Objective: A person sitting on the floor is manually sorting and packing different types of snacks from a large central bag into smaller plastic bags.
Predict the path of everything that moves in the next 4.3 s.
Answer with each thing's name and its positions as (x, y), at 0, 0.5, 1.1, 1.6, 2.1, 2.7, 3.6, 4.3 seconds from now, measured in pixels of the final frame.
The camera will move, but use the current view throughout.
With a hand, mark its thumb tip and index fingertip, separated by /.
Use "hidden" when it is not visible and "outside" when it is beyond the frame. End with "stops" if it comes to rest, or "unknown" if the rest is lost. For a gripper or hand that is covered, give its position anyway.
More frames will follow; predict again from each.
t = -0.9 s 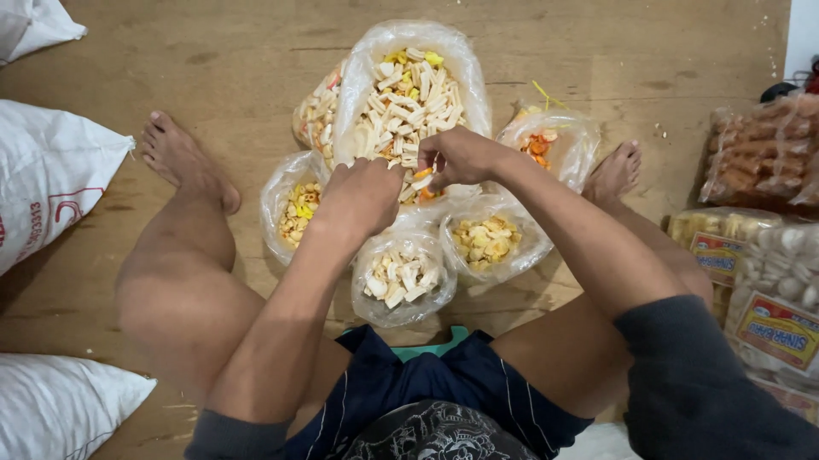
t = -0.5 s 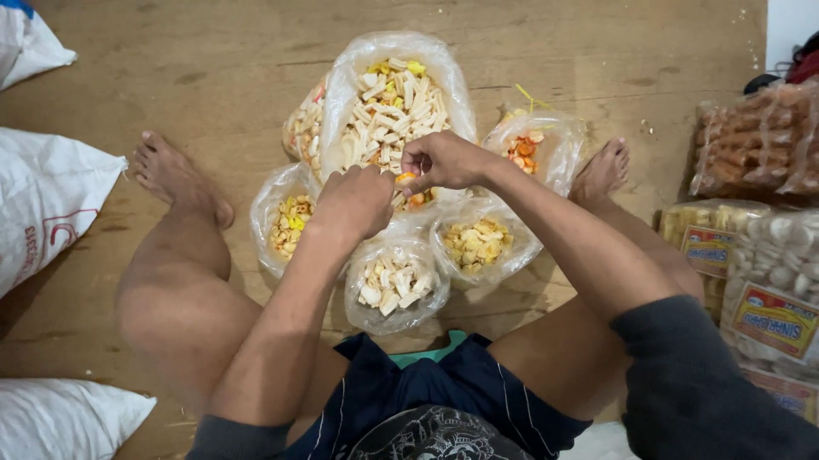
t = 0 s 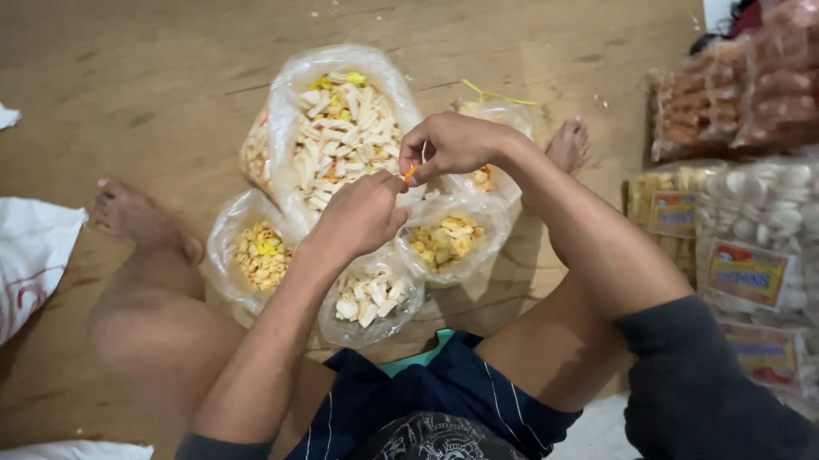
small orange snack piece: (409, 172) (494, 135) hidden hidden hidden hidden hidden hidden
small orange snack piece: hidden hidden hidden hidden hidden (364, 203) (497, 145) hidden
left hand: (403, 212)/(401, 194) (418, 200)/(415, 171) (365, 207)/(358, 187) (324, 220)/(326, 200) (336, 223)/(337, 203) (363, 225)/(346, 207) (465, 216)/(469, 153) (369, 200)/(365, 140)
right hand: (408, 186)/(408, 174) (493, 145)/(489, 129) (390, 208)/(383, 207) (386, 205)/(383, 205) (384, 208)/(368, 196) (366, 204)/(361, 176) (498, 158)/(494, 138) (385, 212)/(383, 204)

